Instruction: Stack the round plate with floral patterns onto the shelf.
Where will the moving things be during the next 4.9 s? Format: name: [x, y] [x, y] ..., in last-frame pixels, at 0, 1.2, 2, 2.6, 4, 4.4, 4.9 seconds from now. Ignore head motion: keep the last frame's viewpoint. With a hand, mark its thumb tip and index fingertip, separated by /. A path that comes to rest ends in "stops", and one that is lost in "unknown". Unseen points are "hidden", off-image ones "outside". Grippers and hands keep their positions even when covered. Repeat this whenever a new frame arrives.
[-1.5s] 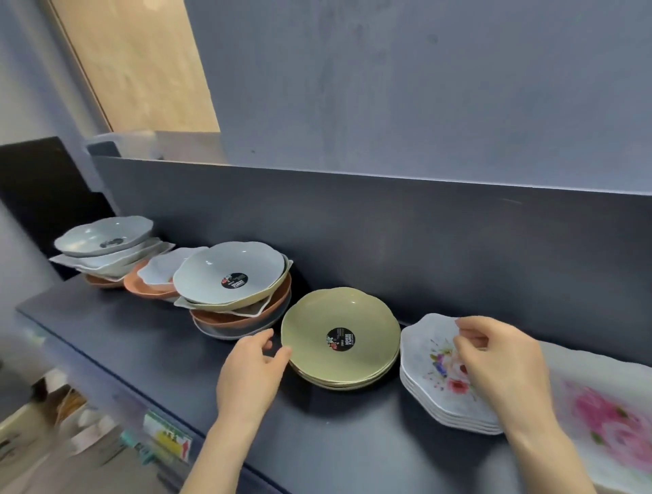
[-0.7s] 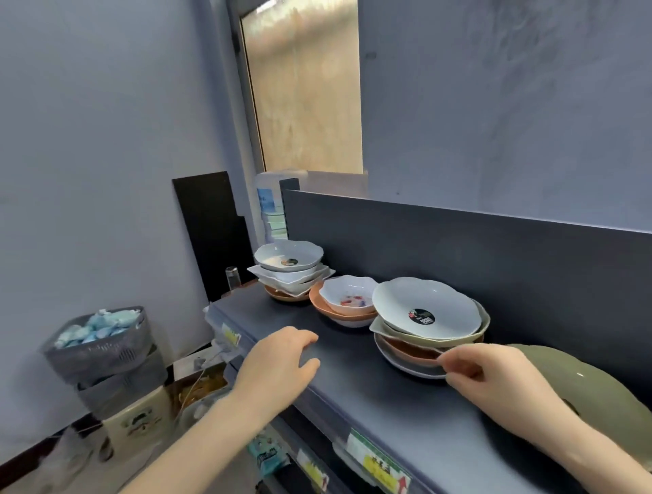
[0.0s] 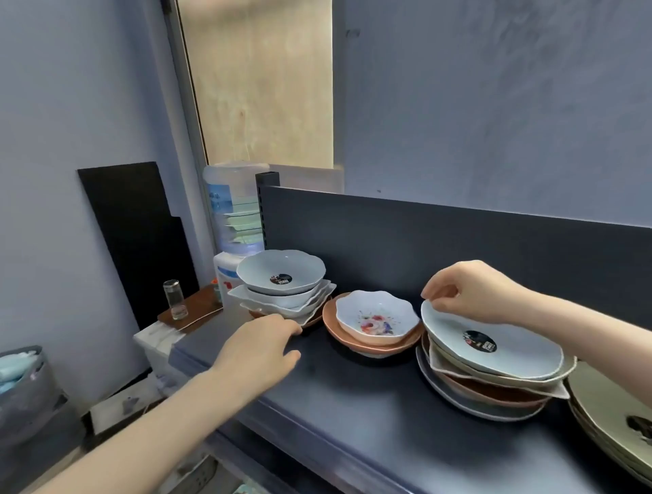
grey scalloped plate with black sticker: [491, 341] [484, 298] [314, 269] [285, 262] stops
white scalloped floral dish: [376, 317] [375, 309] [292, 214] [289, 232] [406, 298] [455, 305] outside
green scalloped plate with black sticker: [504, 379] [504, 379] [504, 379] [504, 379] [511, 358] [607, 391] outside
left hand: [302, 346]/[308, 320] [347, 275]/[350, 280] [255, 211]/[270, 208] [254, 227]/[267, 222] [357, 277]/[375, 271] [402, 289]/[417, 282] [625, 397]/[637, 379]
right hand: [437, 302]/[421, 303] [519, 235]/[503, 240] [355, 276]/[356, 273] [332, 276]/[334, 273] [549, 395]/[539, 387] outside unknown

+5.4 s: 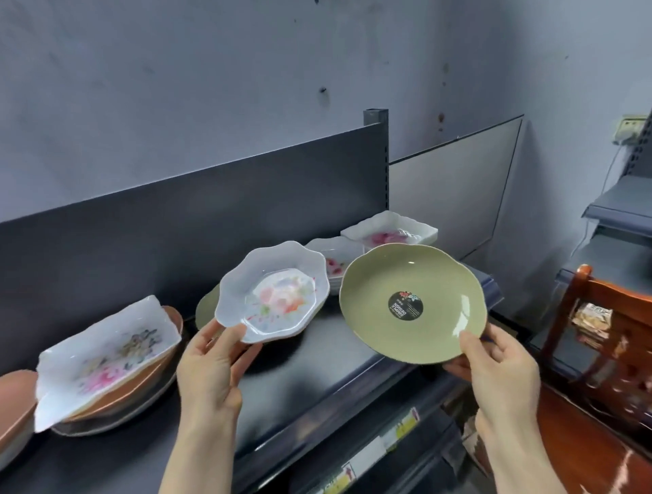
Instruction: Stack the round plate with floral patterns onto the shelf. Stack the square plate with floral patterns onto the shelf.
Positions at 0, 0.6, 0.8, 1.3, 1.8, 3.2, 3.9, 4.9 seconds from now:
white scalloped floral dish: [273, 292] [300, 246] [305, 248] [323, 251] [334, 252] [324, 252] stops
green scalloped plate with black sticker: [412, 303] [400, 203] [389, 199] [384, 183] [392, 181] [256, 299] [200, 290] [200, 290]
square white floral plate: [105, 360] [105, 360] [105, 360] [105, 360] [105, 360] [105, 360] [117, 350] [174, 300]
orange scalloped plate with black sticker: [127, 387] [127, 387] [127, 387] [127, 387] [127, 387] [127, 387] [127, 387] [59, 357]
left hand: [244, 325]/[233, 308] [280, 263]/[267, 252] [282, 260]/[270, 246] [304, 262]/[287, 247] [318, 266]/[314, 274] [54, 459]/[40, 426] [3, 485]/[1, 454] [2, 417]/[8, 394]
right hand: [464, 333]/[469, 317] [443, 217]/[445, 205] [430, 213]/[431, 203] [419, 195]/[419, 189] [418, 197]/[414, 190] [276, 261]/[272, 267] [167, 316]/[165, 311] [227, 289]/[219, 271]

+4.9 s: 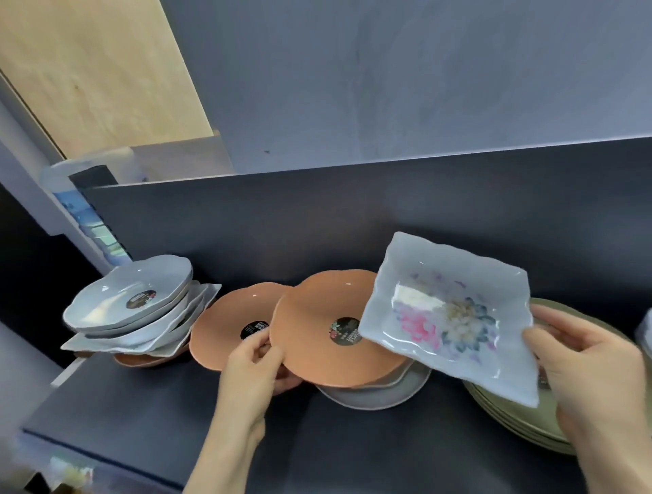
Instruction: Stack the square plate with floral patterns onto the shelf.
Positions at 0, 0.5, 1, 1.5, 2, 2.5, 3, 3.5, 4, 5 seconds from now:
square white floral plate: [450, 316] [400, 308] [398, 310] [466, 324] [525, 393] [579, 472] outside hidden outside outside
orange scalloped plate with black sticker: [336, 328] [248, 321] stops
white scalloped floral dish: [392, 380] [392, 380] [392, 380] [373, 341] [382, 345] [374, 300] [601, 386] outside outside outside
left hand: [285, 346]/[293, 327] [195, 351]/[195, 330] [196, 337]/[187, 312] [324, 308]/[334, 301] [330, 304]/[342, 304] [314, 293]/[320, 282] [541, 439]/[529, 401] outside outside outside
right hand: [524, 335]/[523, 305] [461, 322]/[457, 297] [457, 320]/[453, 296] [547, 350]/[549, 320] [650, 463]/[648, 414] outside unknown

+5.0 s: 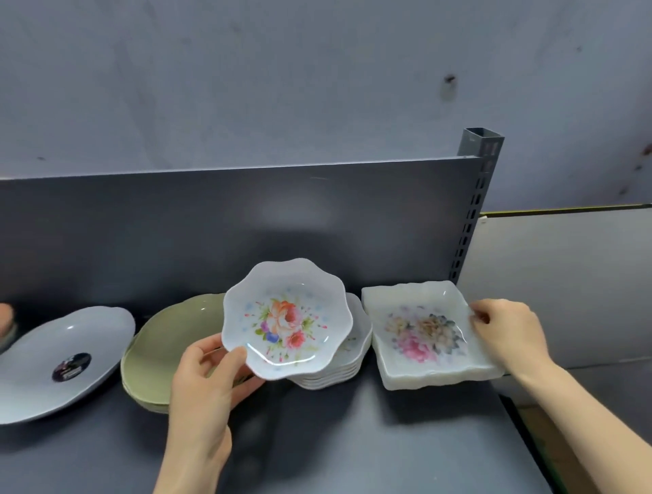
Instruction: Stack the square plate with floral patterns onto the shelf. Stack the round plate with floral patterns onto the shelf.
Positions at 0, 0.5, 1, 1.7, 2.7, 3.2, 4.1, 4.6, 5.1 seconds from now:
orange scalloped plate with black sticker: outside outside outside outside outside outside [23, 362] [75, 369] [69, 361]
orange scalloped plate with black sticker: outside outside outside outside outside outside [8, 417] [55, 422] [39, 427]
white scalloped floral dish: [287, 319] [318, 326] [319, 327] [319, 327] hidden hidden hidden hidden hidden
grey scalloped plate with black sticker: [61, 364] [61, 364] [61, 364] [61, 364] [61, 364] [49, 363] [7, 288] [29, 299] outside
left hand: [246, 347]/[236, 334] [274, 345]/[270, 335] [238, 385]/[232, 368] [47, 449]/[42, 431] outside outside outside outside/[10, 418] outside
right hand: [482, 322]/[479, 328] [455, 302]/[441, 282] [374, 322]/[359, 302] [236, 385]/[216, 367] [115, 314]/[120, 310] [122, 308]/[110, 311] [120, 281]/[111, 262] [131, 289]/[126, 270] [67, 286]/[54, 272]

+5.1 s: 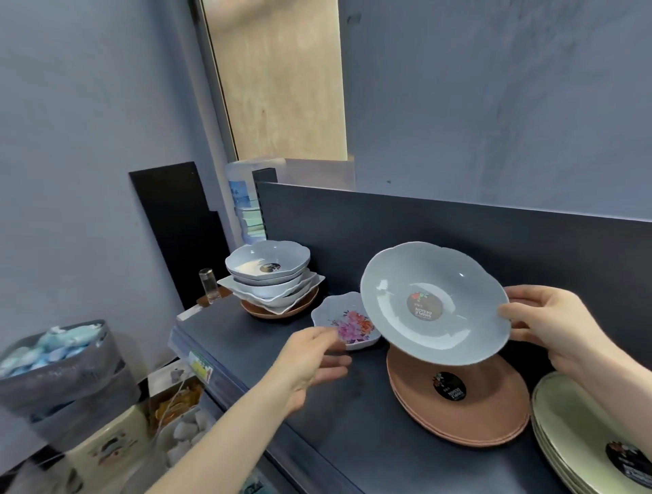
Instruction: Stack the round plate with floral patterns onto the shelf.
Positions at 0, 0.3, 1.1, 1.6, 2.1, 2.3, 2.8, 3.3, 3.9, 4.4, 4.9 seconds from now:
grey scalloped plate with black sticker: [268, 260] [268, 260] [268, 260] [268, 260] [251, 277] [257, 274] [311, 316] [353, 296] [333, 359] hidden hidden
grey scalloped plate with black sticker: [435, 303] [358, 292] [258, 245] [274, 260] [267, 255] [271, 250] [331, 289] [340, 339] [357, 327] stops
white scalloped dish with pink and orange flowers: [345, 321] [345, 321] [345, 321] [345, 321] [361, 326] [360, 306] [440, 268] [465, 312] [428, 316] [383, 306] [339, 298]
grey scalloped plate with black sticker: [270, 280] [270, 280] [270, 280] [270, 280] [257, 285] [263, 281] [318, 326] hidden hidden hidden hidden
left hand: [338, 333]/[345, 334] [305, 303]/[307, 292] [216, 247]/[219, 241] [235, 259]/[237, 261] [227, 253]/[228, 249] [227, 246]/[229, 243] [273, 284]/[279, 284] [300, 334]/[303, 336] [314, 345]/[321, 336] [268, 251]/[277, 234] [249, 269]/[244, 269]
right hand: [504, 316]/[492, 297] [417, 299]/[406, 284] [353, 296]/[344, 292] [361, 289]/[357, 285] [388, 319]/[380, 321] [391, 289]/[383, 287] [485, 279]/[475, 259] [508, 333]/[501, 307] [464, 332]/[454, 305] [415, 314]/[403, 293] [363, 310]/[355, 294]

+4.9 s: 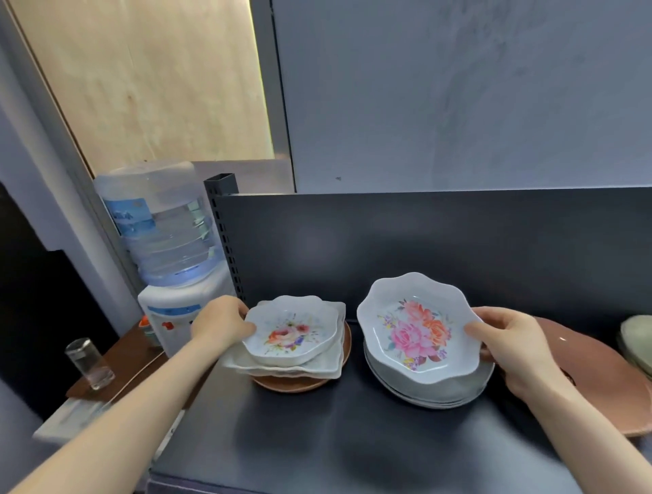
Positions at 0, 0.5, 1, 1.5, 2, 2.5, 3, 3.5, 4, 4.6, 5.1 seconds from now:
white scalloped dish with pink and orange flowers: [419, 327] [425, 340] [557, 338] outside outside outside outside outside outside hidden hidden
white scalloped floral dish: [290, 330] [288, 318] [353, 278] [562, 337] outside outside outside outside outside outside outside
left hand: [250, 327]/[246, 330] [245, 288]/[251, 289] [315, 303]/[316, 295] [536, 374]/[498, 348] outside outside outside outside outside outside outside
right hand: [470, 334]/[453, 316] [483, 341]/[466, 328] [626, 376]/[617, 357] outside unknown

